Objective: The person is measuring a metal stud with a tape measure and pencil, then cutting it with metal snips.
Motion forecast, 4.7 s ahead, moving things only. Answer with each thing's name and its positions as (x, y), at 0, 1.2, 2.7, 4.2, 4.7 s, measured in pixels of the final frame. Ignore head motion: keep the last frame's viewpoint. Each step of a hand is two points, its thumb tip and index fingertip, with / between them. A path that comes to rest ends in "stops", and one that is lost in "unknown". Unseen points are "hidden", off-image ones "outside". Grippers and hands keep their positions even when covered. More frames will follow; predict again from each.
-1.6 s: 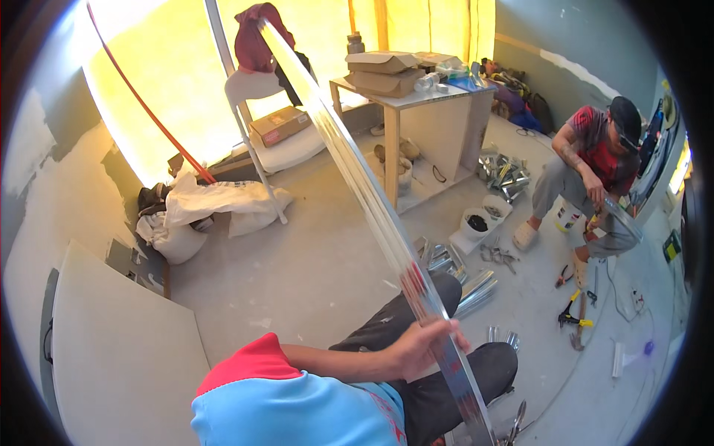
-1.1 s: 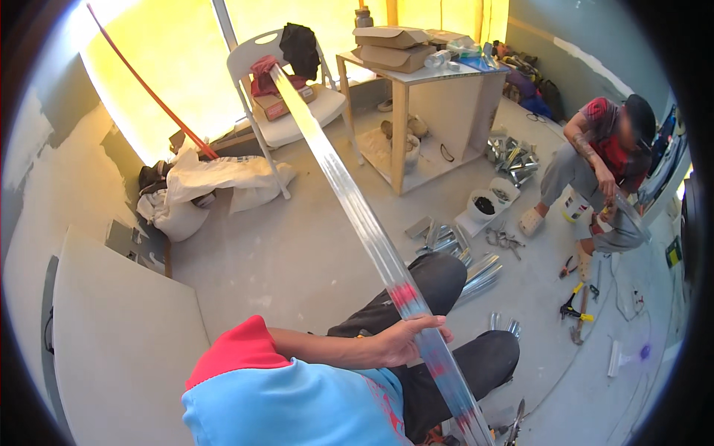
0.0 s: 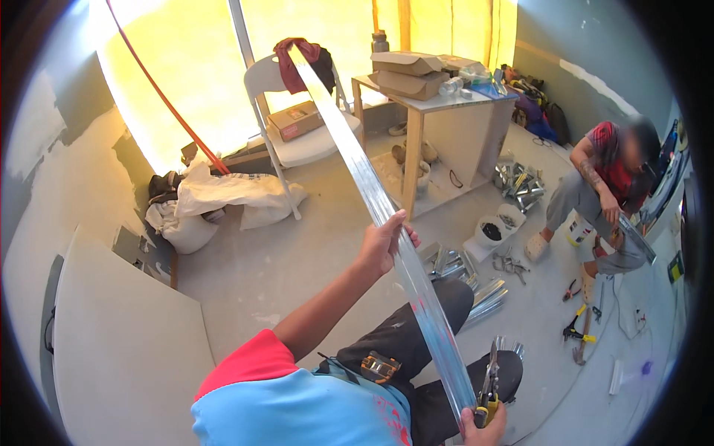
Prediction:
long silver metal stud: (390, 229) (412, 196) (311, 23) (633, 168) (652, 124)
yellow and black metal snips: (488, 399) (505, 405) hidden hidden (627, 354)
left hand: (403, 206)/(403, 216) (413, 181)/(421, 189) outside unknown
right hand: (466, 409)/(487, 404) (477, 418)/(536, 392) unknown

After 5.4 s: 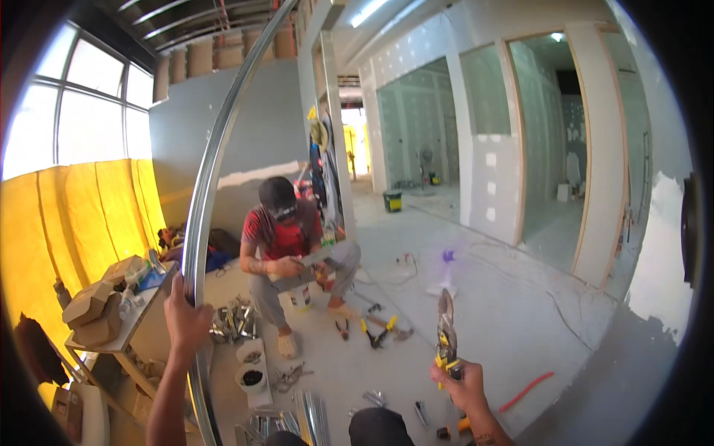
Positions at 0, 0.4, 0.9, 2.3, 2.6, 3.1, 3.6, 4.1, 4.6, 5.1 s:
long silver metal stud: (202, 201) (388, 347) (426, 412) (407, 420) (404, 435) (435, 429) (441, 419) (430, 416) (426, 415) (431, 409)
yellow and black metal snips: (447, 343) (460, 355) (456, 401) outside outside outside outside outside stops
left hand: (200, 301)/(189, 272) outside/(342, 420) outside (439, 375)/(444, 385) (412, 421)/(423, 437) (454, 407)/(458, 408) (454, 391)/(465, 397) (435, 393)/(445, 398) (435, 393)/(446, 398) (438, 409)/(436, 419)
right hand: (431, 367)/(434, 369) (439, 368)/(426, 360) (451, 391)/(449, 393) outside outside outside outside outside outside outside

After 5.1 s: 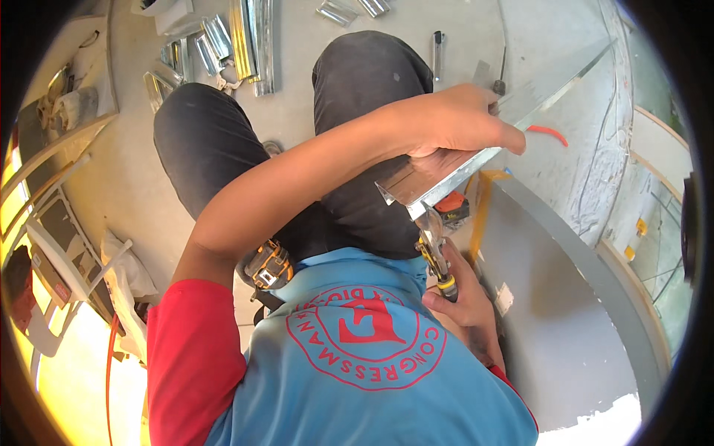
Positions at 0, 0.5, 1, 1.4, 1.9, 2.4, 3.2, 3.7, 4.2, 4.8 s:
long silver metal stud: (502, 125) (499, 111) (492, 106) (491, 105) (490, 109) (490, 112) (483, 153) (464, 165) (462, 165) (456, 164)
yellow and black metal snips: (435, 256) (435, 255) (441, 256) (443, 259) (446, 262) (444, 259) (449, 281) (434, 284) (436, 282) (440, 285)
left hand: (521, 151)/(493, 142) (519, 142)/(497, 134) (507, 131)/(484, 132) (499, 139)/(473, 132) (497, 141)/(469, 136) (495, 146)/(468, 138) (516, 183)/(497, 161) (500, 180)/(493, 141) (498, 175)/(494, 142) (490, 174)/(483, 132)
right hand: (422, 302)/(428, 233) (421, 301)/(429, 228) (423, 290)/(431, 250) (428, 289)/(435, 263) (430, 292)/(438, 269) (434, 291)/(436, 262) (446, 310)/(454, 293) (437, 324)/(434, 289) (442, 324)/(438, 289) (445, 321)/(446, 298)

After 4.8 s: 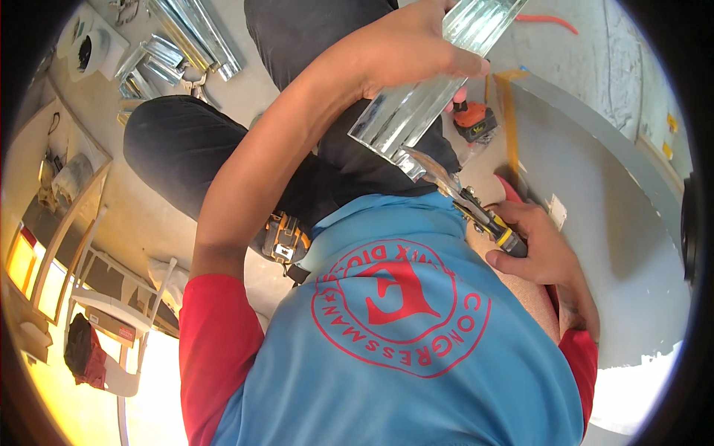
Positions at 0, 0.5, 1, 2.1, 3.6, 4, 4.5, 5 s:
long silver metal stud: (446, 67) (446, 68) (449, 62) (451, 55) (468, 46) (469, 43) (467, 41) outside
yellow and black metal snips: (477, 214) (480, 214) (477, 207) (472, 204) (462, 193) (468, 194) (466, 197) (404, 174)
small metal offcut strip: hidden hidden hidden hidden hidden hidden (420, 149) (323, 103)
left hand: (490, 67)/(467, 24) (485, 66)/(464, 24) (484, 67)/(468, 28) (487, 65)/(462, 26) (480, 74)/(461, 28) (488, 73)/(464, 27) (474, 69)/(451, 23) (420, 27)/(403, 4)
right hand: (490, 257)/(487, 228) (491, 254)/(494, 230) (488, 249)/(491, 224) (481, 247)/(489, 225) (465, 237)/(476, 221) (468, 232)/(480, 218) (467, 239)/(474, 222) (428, 199)/(441, 150)

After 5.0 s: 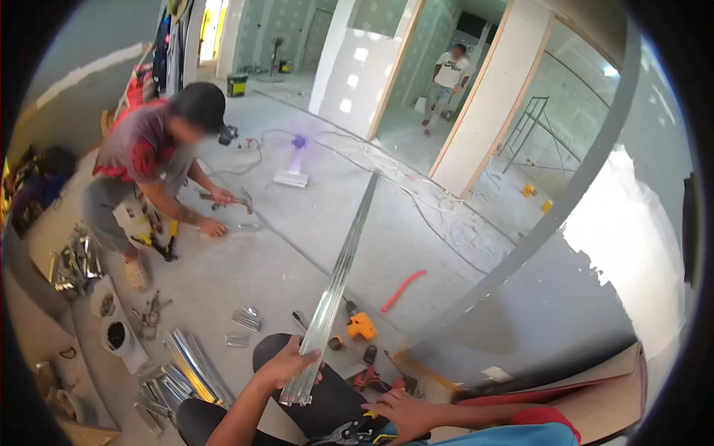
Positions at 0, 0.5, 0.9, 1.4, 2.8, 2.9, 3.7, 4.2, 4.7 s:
long silver metal stud: (335, 295) (316, 318) (315, 317) (313, 319) (316, 317) (316, 317) (323, 304) (325, 304) (337, 284)
small metal offcut strip: (295, 401) (283, 402) (290, 404) (274, 406) (273, 409) (247, 415) hidden hidden hidden
left hand: (321, 350)/(313, 343) (289, 352)/(276, 346) (276, 425)/(243, 400) (276, 404)/(269, 399) (271, 408)/(271, 409) (250, 398)/(249, 400) (230, 351)/(218, 336) (230, 334)/(220, 327) (308, 381)/(278, 356)
right hand: (384, 434)/(372, 405) (322, 408)/(306, 382) (278, 336)/(273, 313) (269, 343)/(267, 318) (271, 341)/(269, 319) (273, 342)/(270, 321) (272, 355)/(270, 330) (341, 271)/(351, 261) (348, 248)/(327, 257)

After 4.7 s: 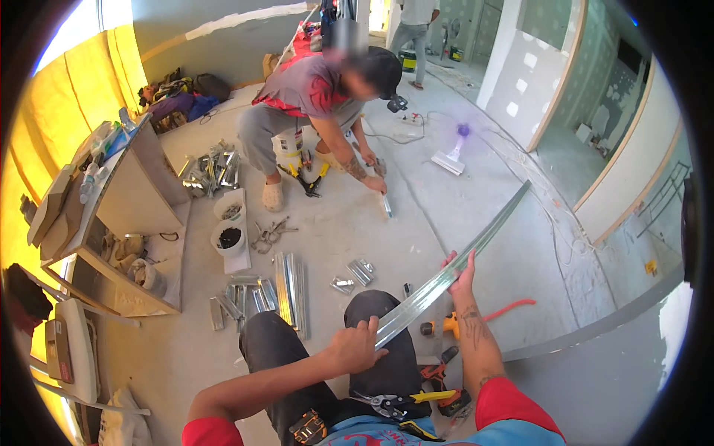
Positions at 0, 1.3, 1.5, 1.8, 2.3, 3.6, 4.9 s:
long silver metal stud: (448, 275) (42, 259) (41, 339) (31, 291) (110, 379) (306, 367) (219, 402)
left hand: (380, 351)/(365, 317) (246, 437)/(233, 436) (214, 404)/(205, 403) (210, 341)/(185, 336) unknown
right hand: (471, 246)/(449, 248) (130, 441)/(132, 427) (99, 432)/(75, 365) (47, 346)/(31, 266) (237, 283)/(250, 247) (304, 385)/(285, 355) (371, 363)/(362, 328)

